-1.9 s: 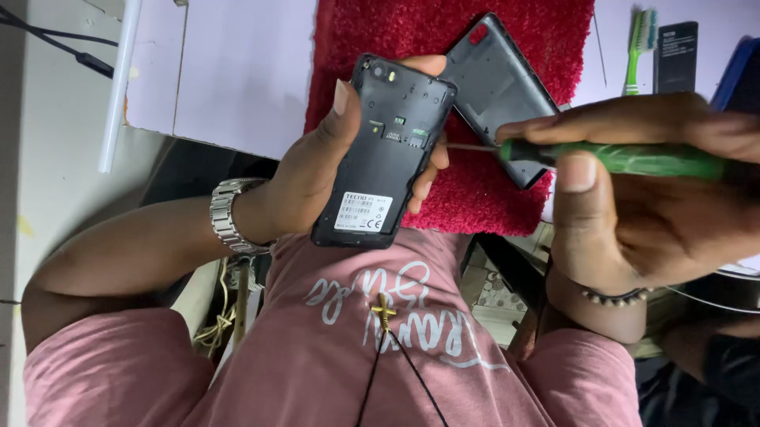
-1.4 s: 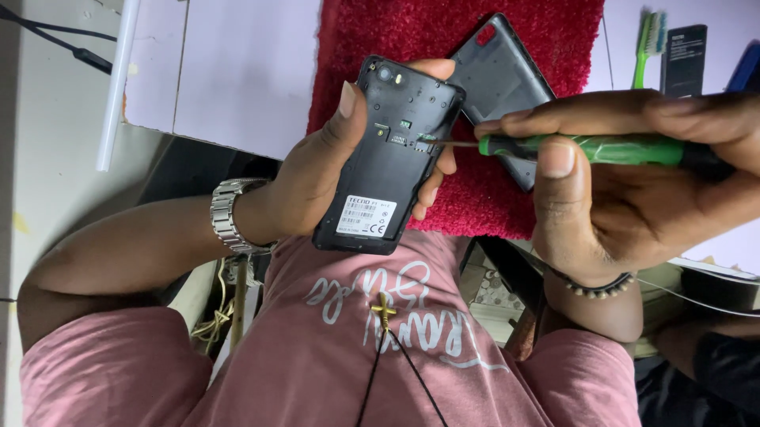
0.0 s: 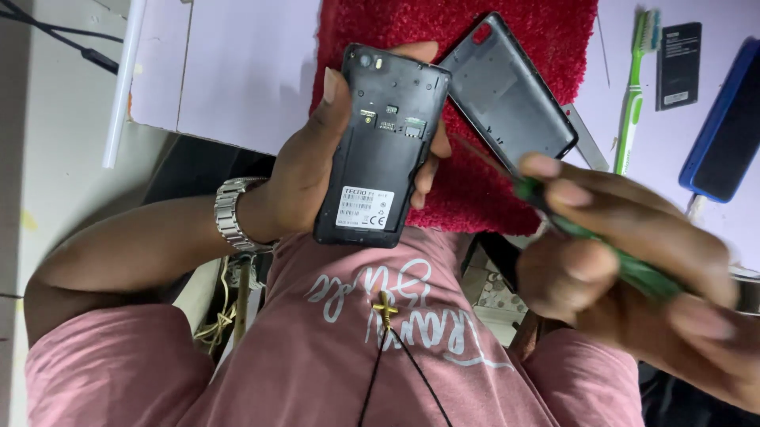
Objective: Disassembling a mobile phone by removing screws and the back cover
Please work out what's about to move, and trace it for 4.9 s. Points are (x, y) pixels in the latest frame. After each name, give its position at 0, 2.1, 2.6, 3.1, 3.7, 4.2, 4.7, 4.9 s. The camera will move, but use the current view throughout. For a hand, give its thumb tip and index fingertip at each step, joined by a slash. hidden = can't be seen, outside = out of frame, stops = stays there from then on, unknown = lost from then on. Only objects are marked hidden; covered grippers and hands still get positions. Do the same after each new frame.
black phone with exposed back: (381, 147) (399, 153) (406, 153) (411, 154) (409, 155) (409, 156) (401, 159) (402, 159)
green and black screwdriver: (582, 235) hidden (607, 113) (624, 101) (613, 100) (616, 117) (600, 186) (603, 183)
left hand: (330, 80)/(434, 49) (377, 97)/(435, 60) (386, 96)/(442, 64) (387, 100)/(443, 75) (389, 100)/(454, 73) (386, 104)/(455, 75) (377, 101)/(453, 81) (378, 102)/(451, 75)

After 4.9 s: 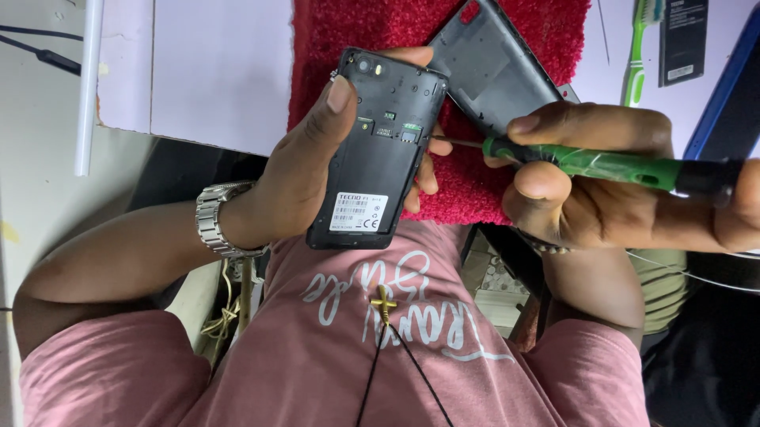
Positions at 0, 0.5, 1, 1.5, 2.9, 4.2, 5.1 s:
green and black screwdriver: (590, 165) (585, 169) (593, 143) (594, 227) (601, 234) (601, 234) (542, 195)
left hand: (338, 89)/(427, 56) (338, 93)/(427, 59) (366, 115)/(428, 66) (428, 188)/(424, 162) (413, 166)/(429, 147) (414, 165)/(427, 147) (398, 141)/(414, 125)
right hand: (543, 177)/(754, 179) (540, 185)/(748, 189) (559, 166)/(707, 143) (521, 221)/(527, 172) (558, 251)/outside (552, 241)/outside (516, 202)/(517, 171)

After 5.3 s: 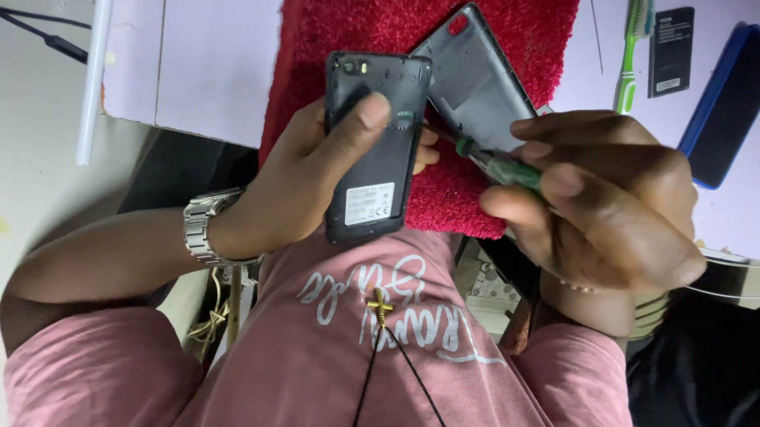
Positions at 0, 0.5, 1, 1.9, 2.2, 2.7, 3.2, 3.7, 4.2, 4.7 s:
black phone with exposed back: (374, 147) (368, 142) (368, 142) (364, 138) (352, 128) (354, 143) (365, 147) (379, 152) (394, 159) (393, 161)
green and black screwdriver: (511, 172) (523, 156) (531, 141) (513, 138) (555, 76) (522, 106) (522, 108) (591, 99) (629, 104) (619, 92)
left hand: (380, 116)/(428, 125) (318, 71)/(419, 137) (319, 66)/(417, 142) (331, 68)/(416, 122) (314, 99)/(319, 59) (302, 78)/(317, 47) (316, 82)/(380, 76) (330, 101)/(377, 65) (341, 90)/(463, 74) (339, 96)/(462, 78)
right hand: (497, 198)/(560, 176) (495, 175)/(540, 153) (491, 164)/(556, 134) (484, 130)/(493, 118) (615, 54)/(670, 76) (531, 69)/(688, 52) (555, 71)/(716, 70) (618, 79)/(687, 89) (672, 112)/(707, 76) (638, 95)/(743, 80)

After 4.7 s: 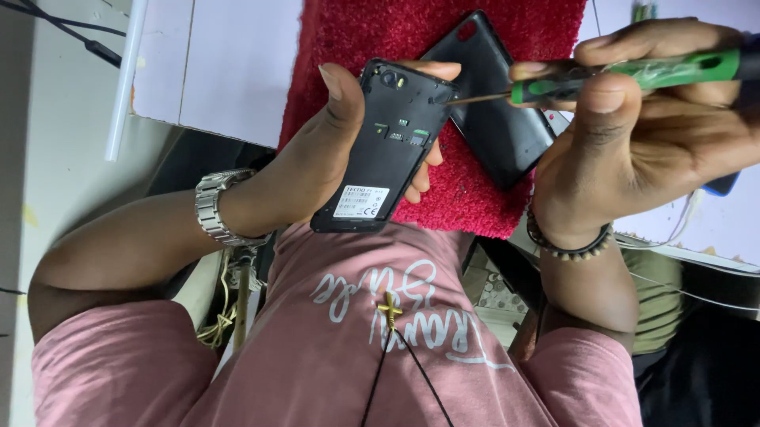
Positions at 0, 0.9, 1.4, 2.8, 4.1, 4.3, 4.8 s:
green and black screwdriver: (606, 78) (553, 152) (543, 140) (491, 122) (585, 74) (540, 73) (530, 70)
left hand: (328, 73)/(456, 72) (330, 74)/(446, 72) (357, 98)/(449, 76) (366, 76)/(438, 63) (352, 55)/(439, 62) stops
right hand: (624, 80)/(726, 63) (657, 205)/(589, 116) (513, 169)/(558, 162) (456, 167)/(509, 146) (618, 40)/(642, 47) (560, 41)/(538, 52) (556, 39)/(537, 63)

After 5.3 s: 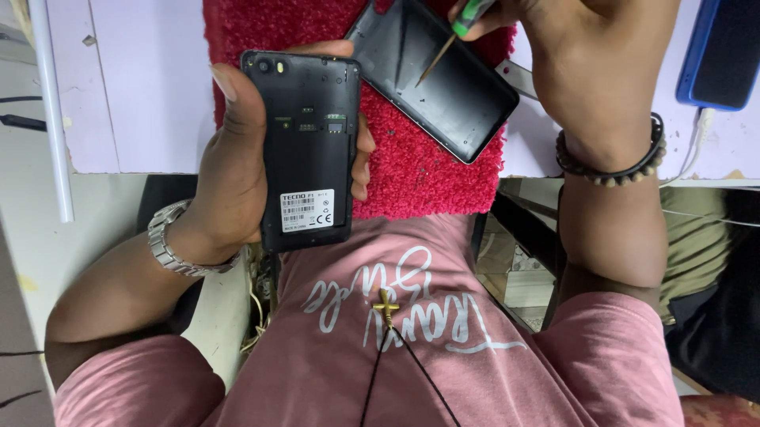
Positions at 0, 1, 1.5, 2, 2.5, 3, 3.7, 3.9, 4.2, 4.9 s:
black phone with exposed back: (306, 151) (310, 148) (309, 149) (265, 129) (261, 104) (258, 128) (301, 160) (306, 168) (299, 171) (298, 183)
green and black screwdriver: (471, 13) (447, 16) (451, 14) (477, 44) (447, 99) (492, 150) (508, 139) (524, 144) (549, 122) (545, 150)
left hand: (224, 77)/(352, 51) (220, 79)/(355, 48) (215, 80)/(357, 49) (138, 86)/(313, 83) (260, 85)/(215, 45) (137, 118)/(329, 80) (187, 95)/(385, 127) (200, 95)/(388, 148) (192, 112)/(380, 164) (220, 166)/(367, 107)
right hand: outside/(482, 10) outside/(468, 7) outside (510, 7)/(512, 13) (423, 100)/(536, 52) (492, 163)/(582, 120) (529, 148)/(677, 190) (550, 156)/(680, 199) (575, 141)/(704, 163) (569, 168)/(730, 183)

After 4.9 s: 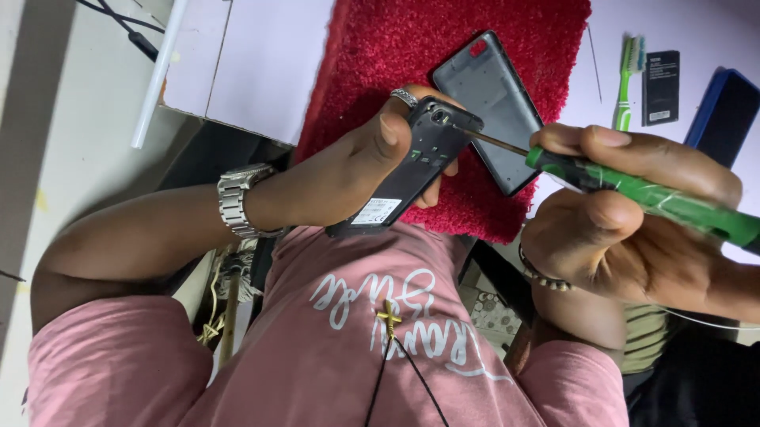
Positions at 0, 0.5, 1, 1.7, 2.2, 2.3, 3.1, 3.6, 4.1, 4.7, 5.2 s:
black phone with exposed back: (407, 168) (396, 150) (398, 140) (378, 121) (377, 121) (376, 121) (375, 120) (371, 115) (375, 111) (378, 113) (383, 118)
green and black screwdriver: (623, 187) (644, 186) (631, 165) (573, 178) (560, 171) (559, 171) (551, 178) (517, 172) (497, 162) (501, 169) (508, 169)
left hand: (392, 130)/(463, 126) (360, 72)/(451, 157) (342, 56)/(450, 126) (299, 43)/(433, 89) (300, 42)/(433, 94) (301, 40)/(433, 94) (298, 39)/(431, 93) (302, 41)/(430, 90) (310, 39)/(433, 89) (315, 39)/(437, 86) (321, 41)/(441, 90)
right hand: (639, 205)/outside (672, 215)/(732, 205) (637, 177)/(750, 209) (551, 173)/(683, 179) (539, 168)/(602, 141) (535, 171)/(586, 142) (514, 176)/(516, 146) (494, 171)/(540, 188) (477, 178)/(546, 169) (473, 211)/(514, 189) (443, 242)/(567, 162)

